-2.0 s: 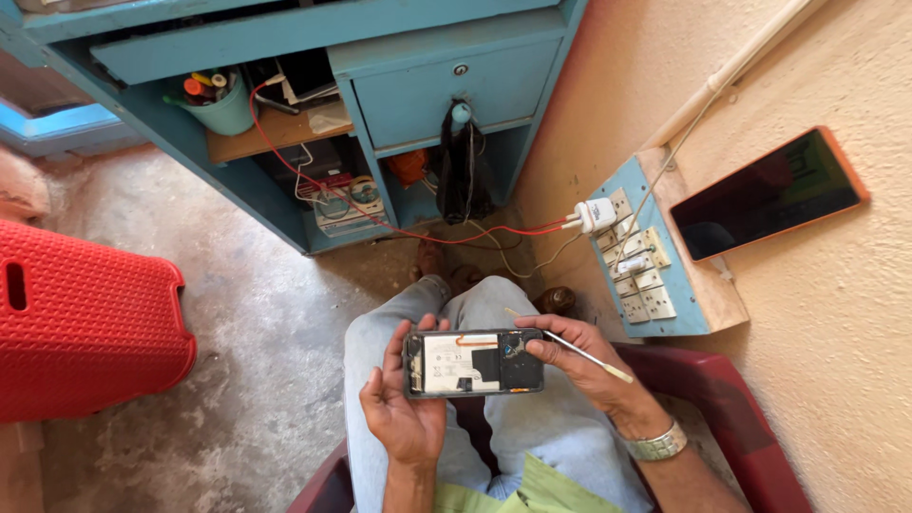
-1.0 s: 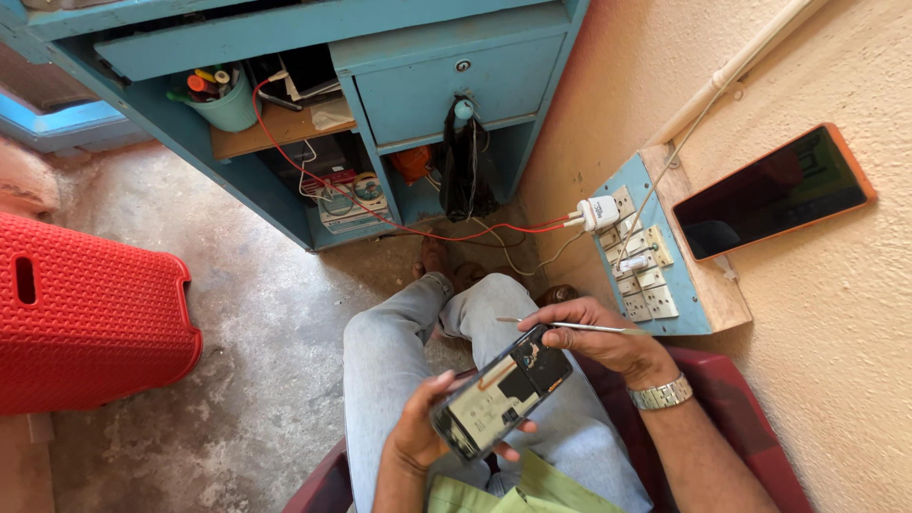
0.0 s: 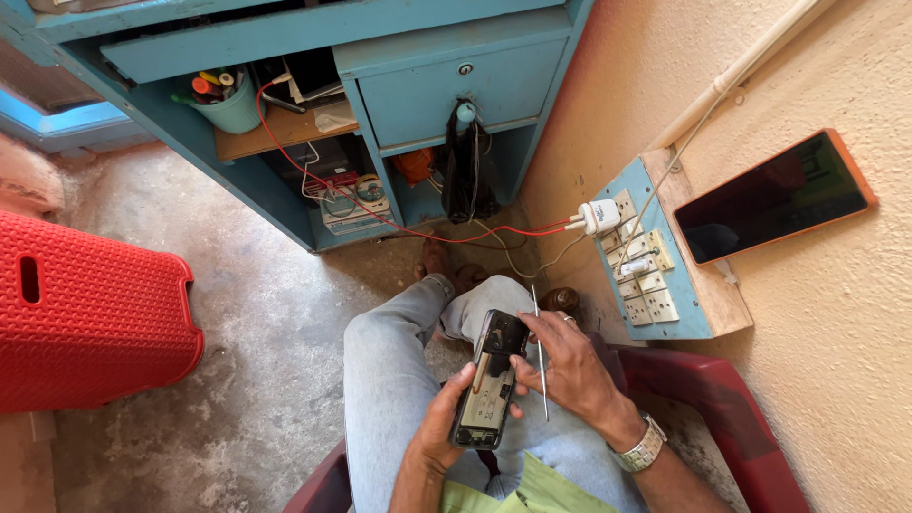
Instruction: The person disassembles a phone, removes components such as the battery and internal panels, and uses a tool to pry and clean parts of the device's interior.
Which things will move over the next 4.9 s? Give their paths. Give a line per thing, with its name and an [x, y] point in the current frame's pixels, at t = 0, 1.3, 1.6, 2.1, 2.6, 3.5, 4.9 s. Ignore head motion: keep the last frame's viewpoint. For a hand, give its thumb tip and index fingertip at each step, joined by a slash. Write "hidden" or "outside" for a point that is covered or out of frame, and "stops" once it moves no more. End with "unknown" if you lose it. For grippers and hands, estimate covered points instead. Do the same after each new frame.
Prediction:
opened smartphone with exposed battery: [490, 380] [485, 359] [492, 361] [493, 359] [493, 359] [491, 355] [485, 347]
thin metal pry tool: [542, 353] [548, 407] [578, 355] [583, 352] [561, 355] [564, 319] [584, 297]
left hand: [467, 364]/[510, 365] [492, 351]/[460, 328] [512, 358]/[463, 328] [516, 358]/[466, 326] [516, 357]/[464, 326] [517, 359]/[468, 325] [509, 364]/[471, 316]
right hand: [515, 364]/[522, 313] [511, 407]/[505, 370] [541, 343]/[536, 321] [534, 341]/[538, 336] [520, 338]/[533, 333] [523, 312]/[527, 309] [540, 300]/[544, 300]

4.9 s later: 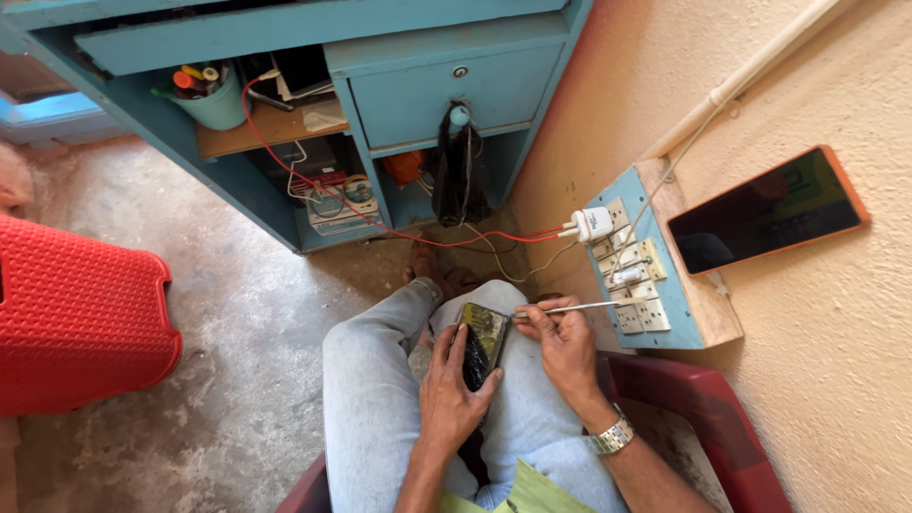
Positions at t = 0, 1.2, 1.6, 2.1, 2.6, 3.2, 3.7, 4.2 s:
opened smartphone with exposed battery: [475, 356] [483, 362] [483, 357] [473, 361] [482, 380] [470, 391] stops
thin metal pry tool: [576, 306] [559, 320] [593, 303] [519, 295] [512, 298] [540, 331] [543, 318] [534, 366]
hollow phone frame: hidden hidden hidden [492, 360] [494, 377] [459, 378] [462, 372] [444, 357]
black motherboard cover panel: hidden hidden hidden hidden [485, 333] [504, 363] stops
left hand: [499, 373]/[461, 324] [494, 384]/[472, 328] [491, 379]/[471, 327] [480, 368]/[471, 331] [466, 360]/[499, 350] [478, 383]/[480, 375] [487, 414]/[462, 338] [438, 366]/[461, 344]
right hand: [532, 309]/[535, 308] [515, 317]/[522, 317] [557, 306]/[550, 302] [517, 329]/[514, 343] [502, 328]/[505, 339] [534, 363]/[532, 364] [540, 356]/[537, 352] [502, 384]/[529, 355]

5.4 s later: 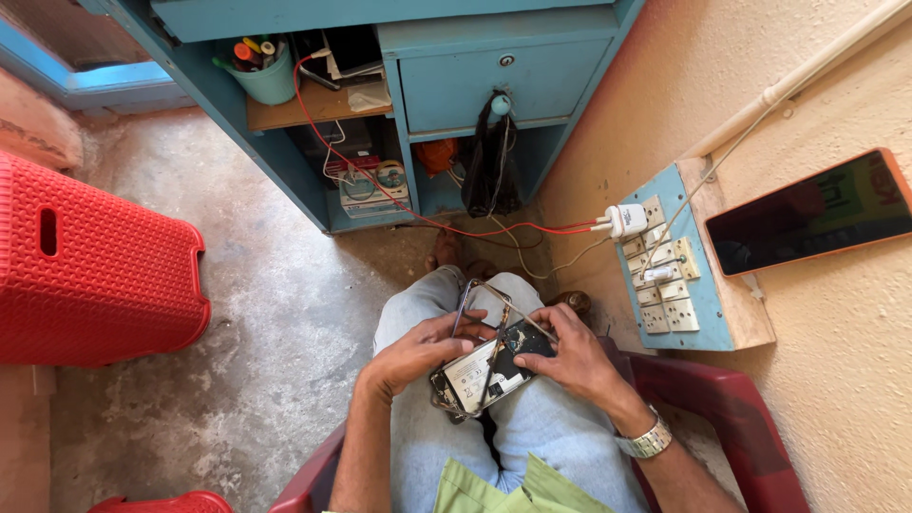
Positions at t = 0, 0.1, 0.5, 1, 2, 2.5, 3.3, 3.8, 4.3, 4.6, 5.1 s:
thin metal pry tool: [524, 316] [523, 315] [585, 306] [550, 329] [611, 400] [605, 412] [606, 409] [632, 395] [628, 376] [621, 366] [615, 363]
hollow phone frame: [472, 348] [472, 348] [525, 314] [502, 342] [481, 329] [485, 336] [485, 330] [488, 332] [495, 342] [510, 352] [515, 348]
left hand: [466, 345]/[486, 321] [465, 341]/[486, 322] [468, 326]/[486, 314] [504, 341]/[491, 342] [488, 356]/[480, 346] [482, 343]/[483, 342] [487, 359]/[487, 340] [479, 347]/[486, 335] [499, 374]/[496, 320] [522, 380]/[510, 338] [528, 384]/[510, 328]
right hand: [519, 360]/[531, 321] [517, 360]/[528, 327] [578, 326]/[558, 332] [539, 348]/[532, 343] [571, 395]/[569, 386] [567, 406]/[558, 391] [565, 406]/[559, 386] [590, 388]/[582, 376] [588, 373]/[582, 363] [591, 365]/[583, 358] [589, 363]/[581, 357]

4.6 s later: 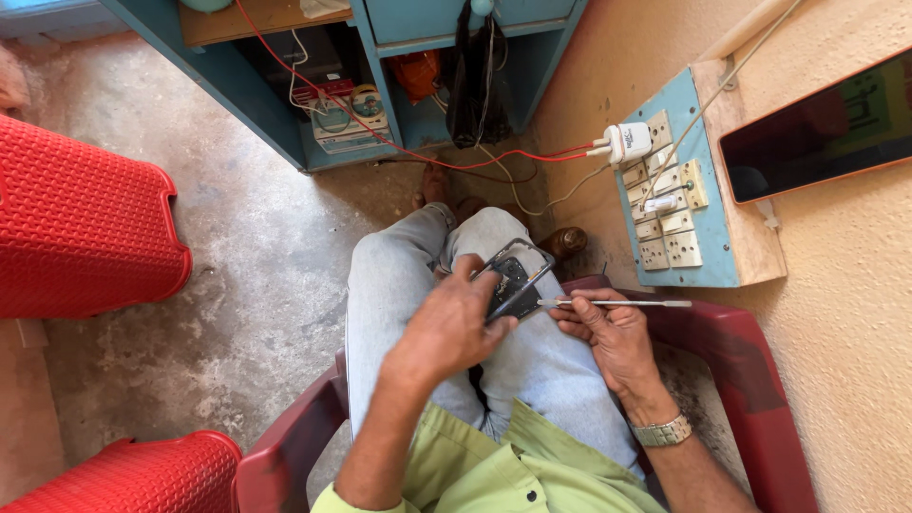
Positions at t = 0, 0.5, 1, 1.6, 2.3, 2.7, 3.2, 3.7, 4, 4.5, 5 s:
thin metal pry tool: [614, 302] [608, 300] [615, 306] [607, 278] [596, 248] [604, 247] [598, 259] [596, 231] [591, 236] [580, 227] [583, 230]
hollow phone frame: [494, 292] [501, 288] [502, 289] [485, 276] [453, 265] stops
left hand: [508, 321]/[495, 277] [515, 325]/[495, 266] [516, 325]/[494, 266] [495, 299]/[487, 264] [461, 273]/[476, 270] [454, 247]/[457, 237] [463, 253]/[460, 205] [505, 308]/[476, 254] [524, 327]/[496, 268] stops
right hand: [583, 303]/[575, 296] [581, 301]/[573, 295] [580, 304]/[572, 298] [571, 276]/[561, 274] [566, 249]/[558, 252] [565, 251]/[556, 254] [563, 263]/[556, 265] [555, 247]/[547, 247] [551, 251]/[544, 252] stops

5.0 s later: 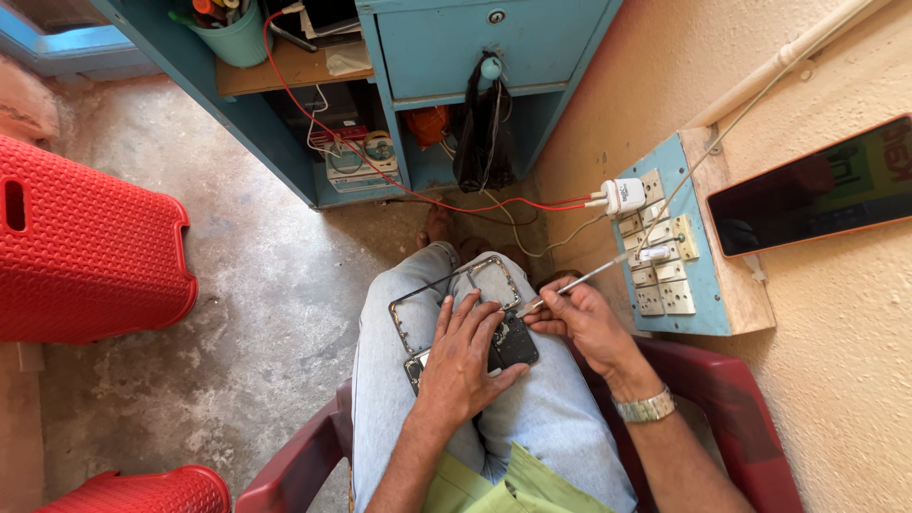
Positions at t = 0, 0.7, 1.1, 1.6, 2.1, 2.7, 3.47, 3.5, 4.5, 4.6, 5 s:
thin metal pry tool: [583, 278] [601, 300] [607, 307] [569, 306] [572, 358] [575, 347] [538, 295] [538, 293] [577, 311] [570, 323] [576, 325]
hollow phone frame: [455, 304] [455, 304] [455, 304] [455, 304] [455, 304] [455, 304] [455, 304] [455, 304] outside hidden hidden
black motherboard cover panel: [512, 342] [512, 341] [499, 354] [426, 374] hidden hidden hidden hidden outside outside hidden
left hand: [521, 371]/[499, 312] [522, 370]/[504, 317] [520, 370]/[519, 356] [421, 373]/[432, 361] [477, 347]/[471, 331] [475, 343]/[470, 339] [475, 336]/[470, 315] [474, 335]/[468, 309] outside outside outside
right hand: [551, 292]/[542, 296] [566, 310]/[556, 311] [588, 319]/[572, 313] [562, 328]/[546, 338] [525, 353]/[522, 339] [528, 345]/[523, 333] [514, 288]/[522, 275] [514, 287]/[522, 275] [551, 303]/[548, 286] [545, 315]/[542, 299] [552, 317]/[547, 300]

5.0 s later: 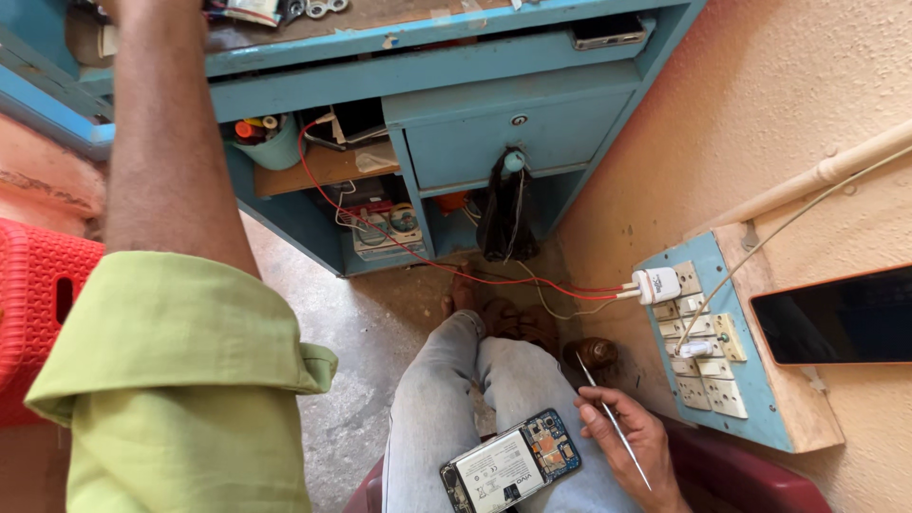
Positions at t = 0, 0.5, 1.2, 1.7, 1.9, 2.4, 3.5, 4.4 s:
opened smartphone with exposed battery: [510, 465] [510, 465] [510, 461] [517, 424] [520, 428] [518, 430] [517, 428] [502, 415]
thin metal pry tool: [613, 422] [611, 425] [647, 410] [649, 402] [641, 382] [626, 396] [619, 404] [623, 412]
left hand: outside [276, 30]/[273, 31] [509, 449]/[496, 400] [516, 422]/[514, 393] [524, 428]/[531, 400] [523, 432]/[540, 395] [520, 430]/[535, 393] [465, 390]/[509, 369]
right hand: [586, 414]/[580, 393] [586, 414]/[578, 394] [630, 405]/[607, 407] [648, 404]/[624, 404] [628, 385]/[615, 382] [589, 398]/[576, 389] [587, 402]/[576, 389] [587, 414]/[570, 411]

